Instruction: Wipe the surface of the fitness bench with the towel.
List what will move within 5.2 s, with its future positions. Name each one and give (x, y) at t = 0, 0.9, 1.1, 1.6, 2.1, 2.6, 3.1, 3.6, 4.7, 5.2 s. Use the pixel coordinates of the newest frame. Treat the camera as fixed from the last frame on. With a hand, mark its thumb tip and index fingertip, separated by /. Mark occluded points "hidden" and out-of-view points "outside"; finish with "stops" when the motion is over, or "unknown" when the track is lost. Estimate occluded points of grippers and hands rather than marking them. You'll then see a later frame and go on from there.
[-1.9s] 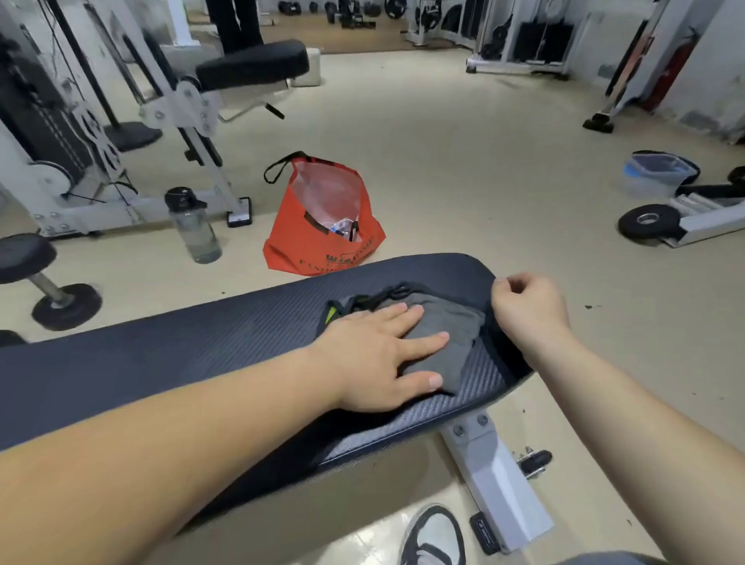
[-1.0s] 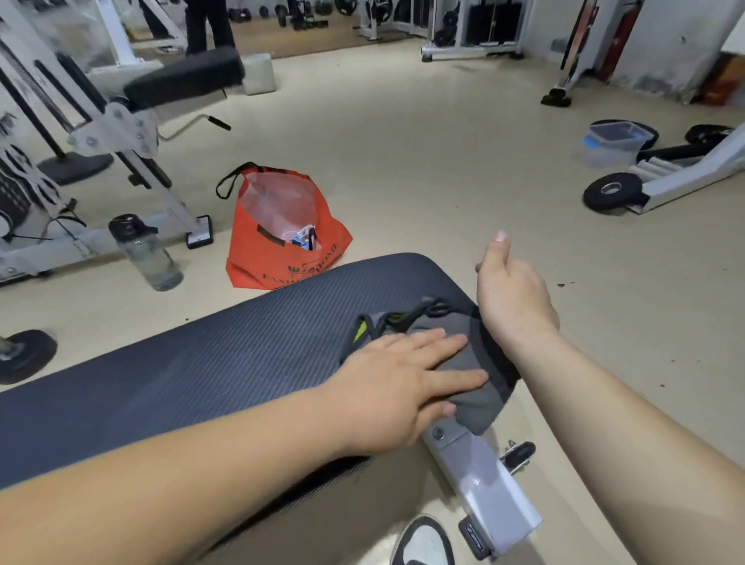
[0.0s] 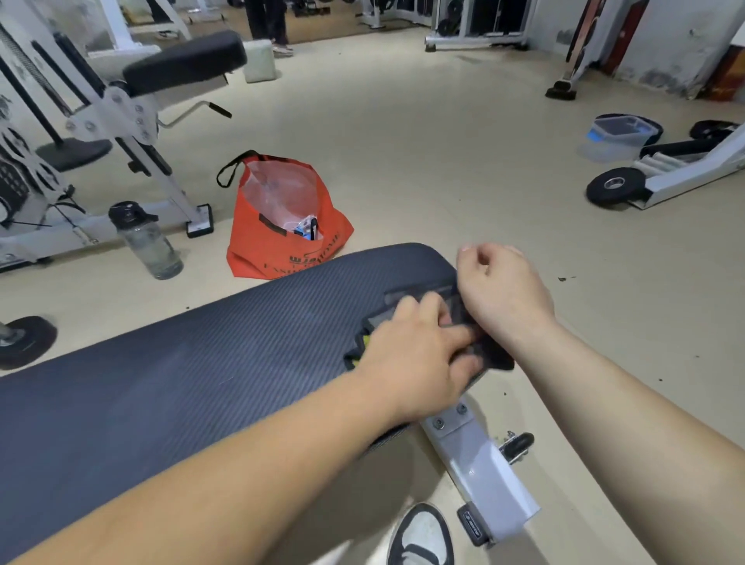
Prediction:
gray towel with green trim: (428, 324) (290, 281) (316, 311) (94, 382) (188, 318) (95, 368) (42, 409) (129, 324) outside outside
left hand: (478, 351)/(476, 331) (320, 290)/(317, 269) (335, 335)/(343, 314) (129, 396)/(131, 353) (218, 324)/(217, 306) (132, 368)/(127, 340) (98, 415)/(89, 375) (147, 331)/(155, 318) outside (6, 408)/(4, 381)
right hand: (470, 245)/(467, 272) (354, 277)/(351, 280) (352, 277)/(353, 285) (192, 315)/(216, 314) (235, 287)/(231, 282) (203, 309)/(208, 317) (142, 337)/(151, 347) (168, 316)/(168, 319) outside/(4, 424) (49, 354)/(62, 342)

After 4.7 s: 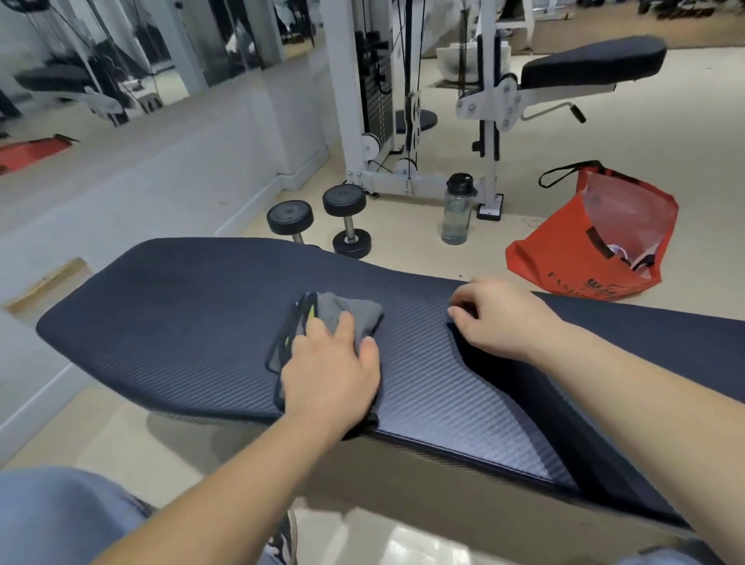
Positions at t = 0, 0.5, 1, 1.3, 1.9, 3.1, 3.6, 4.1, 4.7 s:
gray towel with green trim: (332, 328) (423, 286) (378, 271) (286, 275) (233, 335) (180, 292) (143, 327) (94, 299) (185, 297)
left hand: (366, 333)/(347, 311) (452, 303)/(442, 282) (389, 267)/(387, 258) (304, 282)/(297, 273) (263, 349)/(256, 324) (196, 295)/(191, 285) (164, 335)/(163, 315) (97, 301)/(106, 285) (192, 309)/(210, 287)
right hand: (450, 307)/(451, 313) (484, 281)/(478, 274) (430, 274)/(430, 273) (369, 289)/(374, 289) (303, 300)/(309, 300) (290, 287)/(297, 289) (203, 306)/(212, 309) (139, 304)/(154, 307) (229, 262)/(242, 266)

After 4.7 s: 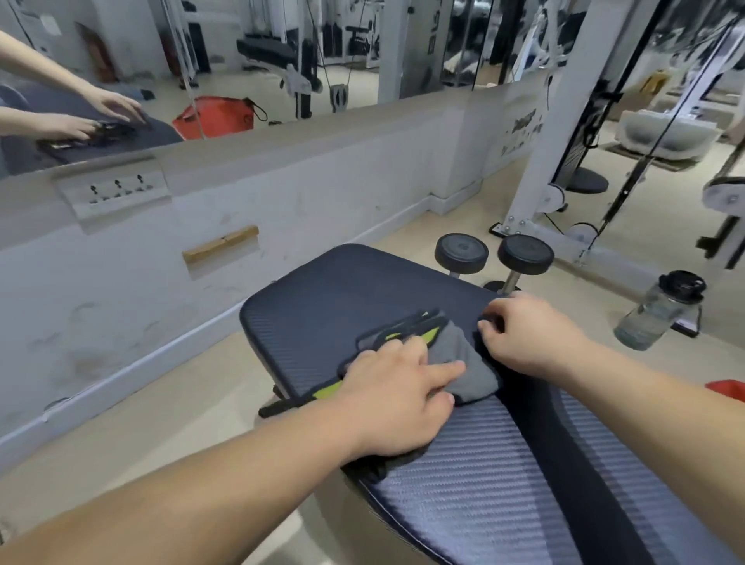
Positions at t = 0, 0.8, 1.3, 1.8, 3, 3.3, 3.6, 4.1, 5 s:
gray towel with green trim: (433, 356) (323, 288) (469, 289) (445, 272) (601, 374) (735, 463) outside outside hidden
left hand: (450, 383)/(461, 353) (341, 297)/(338, 278) (504, 294)/(501, 284) (457, 279)/(459, 265) (718, 397)/(679, 403) outside outside outside unknown
right hand: (481, 323)/(484, 329) (474, 299)/(479, 312) (554, 299)/(551, 311) (530, 299)/(525, 307) outside outside outside outside unknown

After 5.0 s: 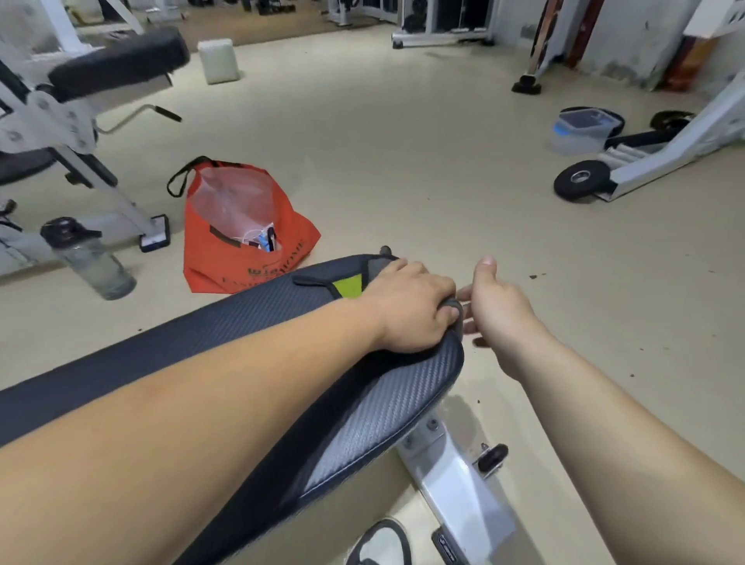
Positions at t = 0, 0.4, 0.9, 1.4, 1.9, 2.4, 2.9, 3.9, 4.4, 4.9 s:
gray towel with green trim: (378, 285) (420, 366) (248, 523) outside outside hidden hidden hidden outside hidden
left hand: (451, 308)/(437, 309) (486, 451)/(476, 434) outside outside outside unknown
right hand: (487, 258)/(452, 304) (459, 332)/(450, 357) (316, 455)/(315, 478) (143, 552)/outside outside unknown

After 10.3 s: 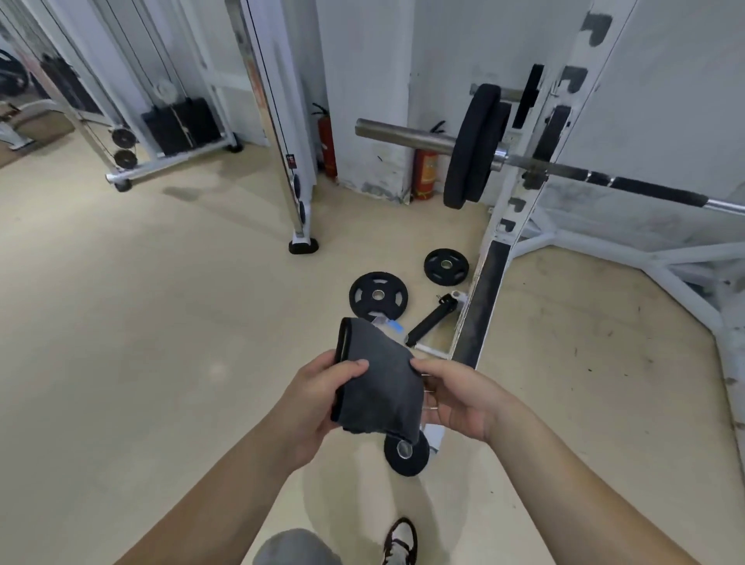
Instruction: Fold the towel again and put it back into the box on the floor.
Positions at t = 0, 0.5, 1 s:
gray towel with green trim: (380, 380) (365, 293) (355, 316)
left hand: (363, 363)/(369, 356) (349, 279)/(355, 278) (349, 306)/(347, 306)
right hand: (412, 368)/(398, 370) (390, 289)/(388, 292) (372, 318)/(374, 322)

